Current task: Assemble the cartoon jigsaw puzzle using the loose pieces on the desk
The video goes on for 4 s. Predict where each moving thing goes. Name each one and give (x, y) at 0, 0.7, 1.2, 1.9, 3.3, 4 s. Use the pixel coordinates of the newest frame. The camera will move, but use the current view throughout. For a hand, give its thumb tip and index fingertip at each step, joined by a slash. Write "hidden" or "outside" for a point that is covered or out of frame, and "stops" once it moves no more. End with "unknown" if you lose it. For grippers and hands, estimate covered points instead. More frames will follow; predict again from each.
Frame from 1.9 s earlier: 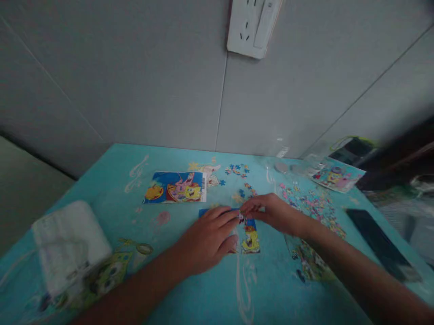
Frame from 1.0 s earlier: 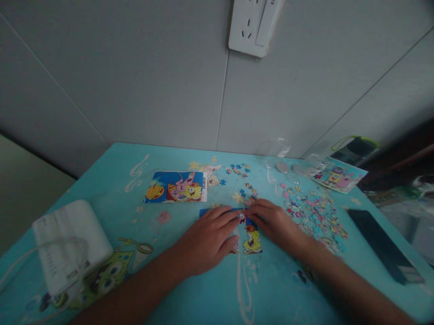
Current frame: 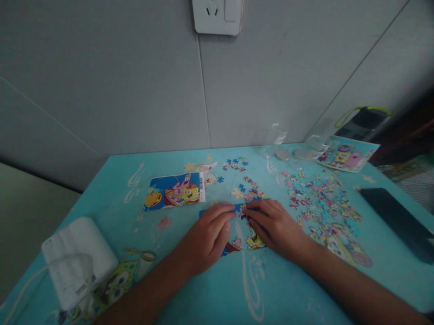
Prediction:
left hand: (228, 226)/(239, 216) (240, 238)/(242, 219) (242, 241)/(242, 220) (242, 239)/(243, 219) (227, 266)/(225, 258) (203, 238)/(204, 223)
right hand: (252, 222)/(242, 214) (252, 222)/(242, 214) (248, 222)/(240, 214) (258, 201)/(250, 195) (255, 194)/(255, 193) (257, 196)/(257, 196)

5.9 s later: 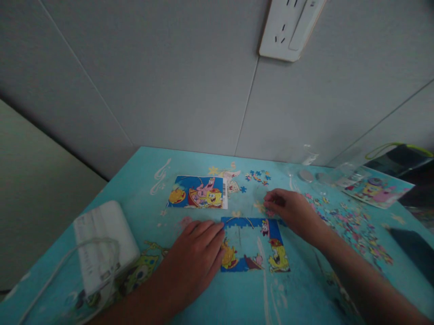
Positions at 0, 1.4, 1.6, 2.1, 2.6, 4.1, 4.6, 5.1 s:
blue jigsaw piece: (267, 203) (233, 232) (234, 234) (236, 238) (244, 239) (258, 201) stops
blue patterned jigsaw piece: hidden hidden hidden hidden hidden (267, 177) (268, 180) (247, 225)
right hand: (267, 203)/(265, 204) (240, 227)/(231, 227) (241, 238)/(236, 236) (241, 239)/(238, 242) (250, 241)/(243, 239) (270, 177)/(267, 173) (270, 180)/(270, 180) (248, 216)/(241, 211)

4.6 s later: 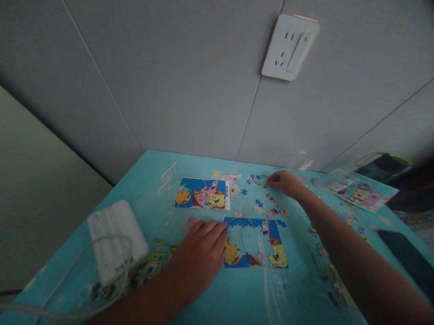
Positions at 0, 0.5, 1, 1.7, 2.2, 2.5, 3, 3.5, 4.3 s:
blue patterned jigsaw piece: (267, 183) (249, 224) (236, 234) (237, 238) (237, 240) (236, 245) (236, 246) (234, 232) (236, 233)
right hand: (269, 183)/(269, 183) (250, 215)/(243, 211) (238, 238)/(233, 240) (243, 236)/(239, 244) (242, 243)/(239, 241) (241, 249)/(238, 245) (242, 252)/(238, 247) (241, 232)/(231, 233) (240, 236)/(238, 234)

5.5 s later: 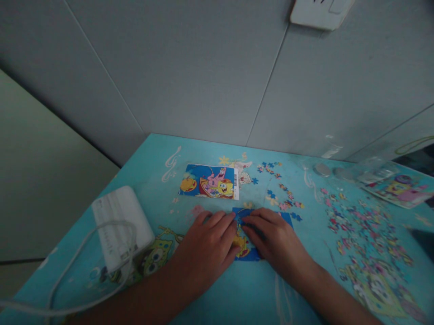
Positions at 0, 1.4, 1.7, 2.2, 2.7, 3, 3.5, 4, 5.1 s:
right hand: (246, 227)/(241, 223) (247, 225)/(244, 220) (248, 228)/(241, 225) (251, 225)/(244, 223) (248, 232)/(240, 229) (248, 232)/(239, 229) (251, 227)/(245, 221) (249, 224)/(244, 220) (246, 235)/(246, 234)

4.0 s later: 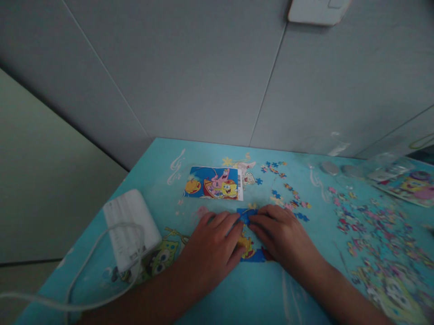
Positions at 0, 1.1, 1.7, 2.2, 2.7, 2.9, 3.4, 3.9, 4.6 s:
right hand: (254, 226)/(249, 222) (251, 236)/(251, 236) (256, 228)/(250, 224) (257, 227)/(249, 220) (260, 224)/(253, 219) (258, 222)/(251, 217) (253, 220)/(247, 210) stops

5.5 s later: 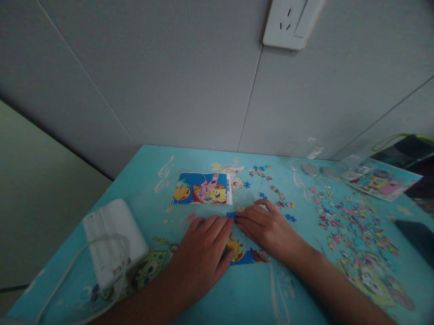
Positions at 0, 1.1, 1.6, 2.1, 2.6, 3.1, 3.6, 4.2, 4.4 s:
pale cream jigsaw piece: hidden hidden (234, 238) (232, 245) (230, 247) (240, 245) (250, 244) (303, 234) (305, 263)
right hand: (242, 226)/(236, 226) (241, 232)/(238, 229) (240, 236)/(236, 233) (240, 240)/(230, 232) (239, 240)/(228, 232) (249, 242)/(244, 240) (252, 244)/(245, 237) (308, 234)/(293, 224) (314, 263)/(297, 251)

